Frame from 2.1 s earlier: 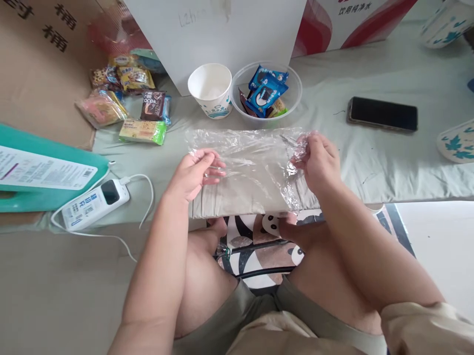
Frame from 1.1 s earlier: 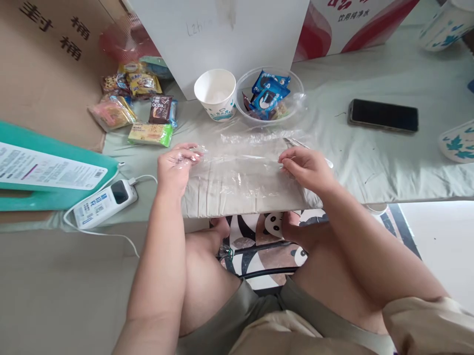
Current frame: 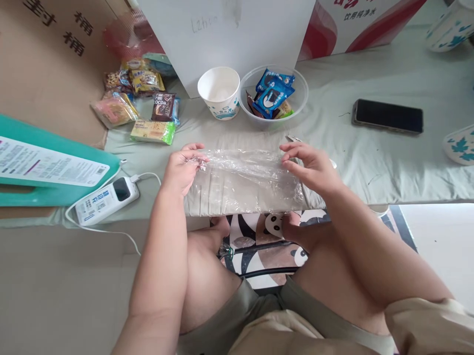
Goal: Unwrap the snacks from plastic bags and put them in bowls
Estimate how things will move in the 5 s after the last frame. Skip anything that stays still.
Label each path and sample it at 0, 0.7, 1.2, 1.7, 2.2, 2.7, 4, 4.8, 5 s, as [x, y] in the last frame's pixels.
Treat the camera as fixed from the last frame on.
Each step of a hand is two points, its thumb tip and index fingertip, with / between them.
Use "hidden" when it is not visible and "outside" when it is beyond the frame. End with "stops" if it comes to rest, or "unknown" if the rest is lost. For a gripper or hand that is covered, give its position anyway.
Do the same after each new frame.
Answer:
clear plastic wrap sheet: [246, 173] [237, 182] [242, 181] [250, 188] [247, 173] [257, 173] [257, 161] [253, 174] [255, 166]
left hand: [207, 162]/[206, 160] [202, 159]/[198, 157] [189, 143]/[192, 147] [221, 172]/[212, 143] [215, 152]/[208, 140] [249, 168]/[248, 166] [246, 168]/[240, 152] [226, 147]/[228, 167] [238, 171]/[230, 164]
right hand: [282, 165]/[282, 162] [286, 189]/[277, 188] [276, 210]/[264, 208] [262, 182]/[260, 178] [263, 173]/[268, 175] [264, 164]/[262, 160] [269, 161]/[274, 164] [281, 160]/[272, 167] [272, 160]/[273, 157]

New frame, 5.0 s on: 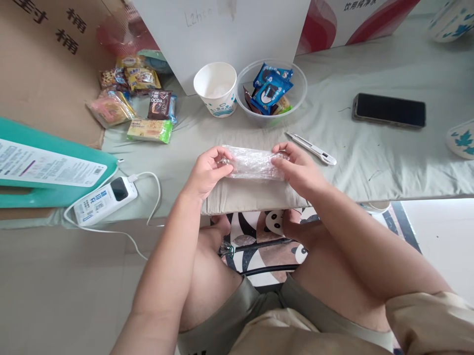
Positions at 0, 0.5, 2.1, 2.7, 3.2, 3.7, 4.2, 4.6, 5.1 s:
green and yellow cracker packets: [150, 130] [150, 130] [150, 130] [150, 130] [150, 130] [153, 132] [218, 174] [228, 185] [227, 170]
clear plastic cracker wrapping: [150, 130] [150, 130] [150, 130] [150, 130] [150, 130] [153, 132] [218, 174] [228, 185] [227, 170]
brown and blue cocoa snack bundle: [161, 106] [161, 106] [161, 106] [161, 106] [161, 106] [166, 103] [214, 145] [243, 142] [232, 136]
left hand: [236, 169]/[228, 161] [230, 149]/[222, 150] [223, 107]/[226, 104] [232, 128]/[233, 142] [187, 146]/[184, 160] [172, 148]/[169, 159] [157, 155]/[162, 162] [226, 188]/[224, 168] unknown
right hand: [270, 157]/[272, 154] [264, 161]/[274, 164] [260, 158]/[259, 158] [257, 167]/[258, 164] [208, 160]/[202, 154] [154, 145]/[153, 128] [209, 188]/[202, 164] [247, 164]/[233, 150] [257, 160]/[249, 146]

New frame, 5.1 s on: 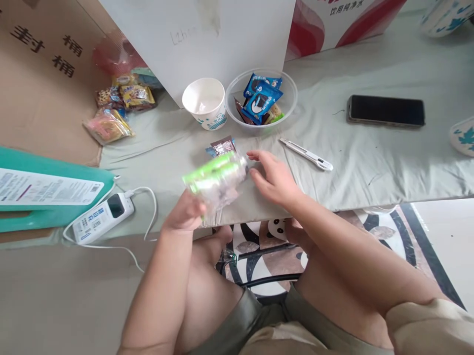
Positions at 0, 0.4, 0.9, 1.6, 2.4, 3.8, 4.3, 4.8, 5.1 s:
green and yellow cracker packets: [221, 182] [218, 167] [204, 151] [245, 182] [235, 162] [230, 161] [245, 175] [250, 169] [256, 167]
clear plastic cracker wrapping: [221, 182] [218, 167] [204, 151] [245, 182] [235, 162] [228, 159] [232, 173] [221, 170] [227, 172]
brown and blue cocoa snack bundle: [223, 149] [193, 170] [171, 177] stops
white utility knife: [307, 154] [307, 154] [293, 152] [256, 168] [248, 172] [288, 158] [305, 151] stops
right hand: [251, 171]/[242, 156] [239, 181]/[223, 167] [294, 158]/[293, 153] [261, 180]/[250, 164] [244, 171]/[246, 182] [292, 164]/[292, 164] [274, 177]/[251, 165] [297, 164]/[291, 165] [310, 151]/[300, 151]

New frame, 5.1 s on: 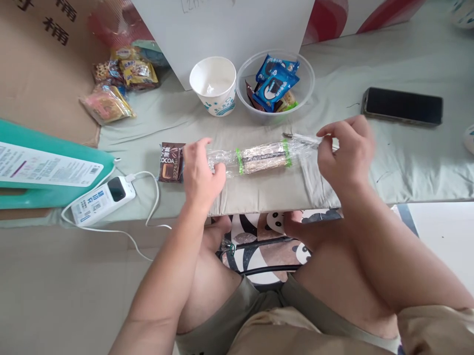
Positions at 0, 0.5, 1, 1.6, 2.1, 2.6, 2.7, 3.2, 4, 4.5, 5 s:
green and yellow cracker packets: [264, 157] [265, 157] [268, 159] [272, 161] [287, 144] [294, 80] [296, 58] [265, 47] [262, 66] [261, 77] [263, 86]
clear plastic cracker wrapping: [233, 161] [257, 165] [240, 187] [212, 161] [201, 156] [242, 161] [245, 158] [247, 147] [252, 161] [262, 182] [262, 182]
left hand: [218, 166]/[216, 147] [241, 161]/[241, 173] [202, 137]/[226, 163] [133, 134]/[179, 144] [130, 139]/[160, 151] [203, 143]/[200, 155] [205, 143]/[202, 155] [204, 150]/[197, 160] [213, 158]/[205, 164] [232, 177]/[213, 179] [233, 177]/[216, 179]
right hand: [323, 143]/[312, 142] [271, 176]/[268, 169] unknown

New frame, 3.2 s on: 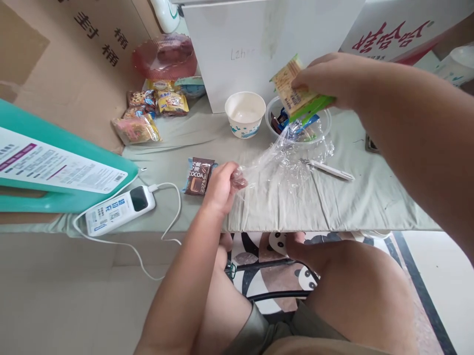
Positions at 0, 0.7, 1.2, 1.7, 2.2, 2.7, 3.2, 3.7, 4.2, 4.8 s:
green and yellow cracker packets: [298, 91] [293, 104] [290, 112] [290, 118] [296, 119] [291, 118] [288, 117] [289, 120] [287, 119] [293, 119]
clear plastic cracker wrapping: [281, 168] [281, 180] [293, 200] [292, 201] [294, 201] [293, 200] [293, 200] [293, 200] [292, 201] [274, 189]
left hand: [240, 166]/[233, 175] [244, 175]/[237, 180] [262, 194]/[246, 194] [263, 193]/[248, 194] [263, 193]/[249, 195] [261, 190]/[249, 194] [261, 189]/[249, 192] [261, 189]/[249, 190] [261, 190]/[249, 193] [252, 172]/[237, 174]

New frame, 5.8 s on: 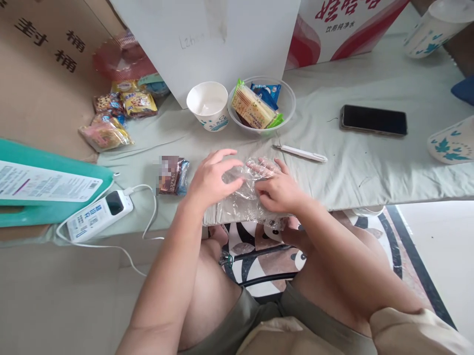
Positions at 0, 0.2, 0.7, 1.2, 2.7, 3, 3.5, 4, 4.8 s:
clear plastic cracker wrapping: [246, 187] [246, 183] [251, 176] [252, 182] [251, 172] [253, 180] [254, 174] [244, 199] [258, 182]
left hand: [239, 177]/[241, 169] [227, 161]/[229, 166] [223, 152]/[215, 149] [212, 164]/[207, 165] [206, 162]/[200, 159] [196, 160]/[195, 168] [215, 168]/[204, 153] [210, 178]/[214, 152] [234, 159]/[236, 160]
right hand: [262, 195]/[262, 199] [271, 187]/[269, 193] [295, 159]/[292, 154] [290, 170]/[291, 169] [303, 153]/[308, 157] [311, 150]/[320, 155] [291, 164]/[297, 142] [301, 159]/[298, 155] [273, 168]/[280, 168]

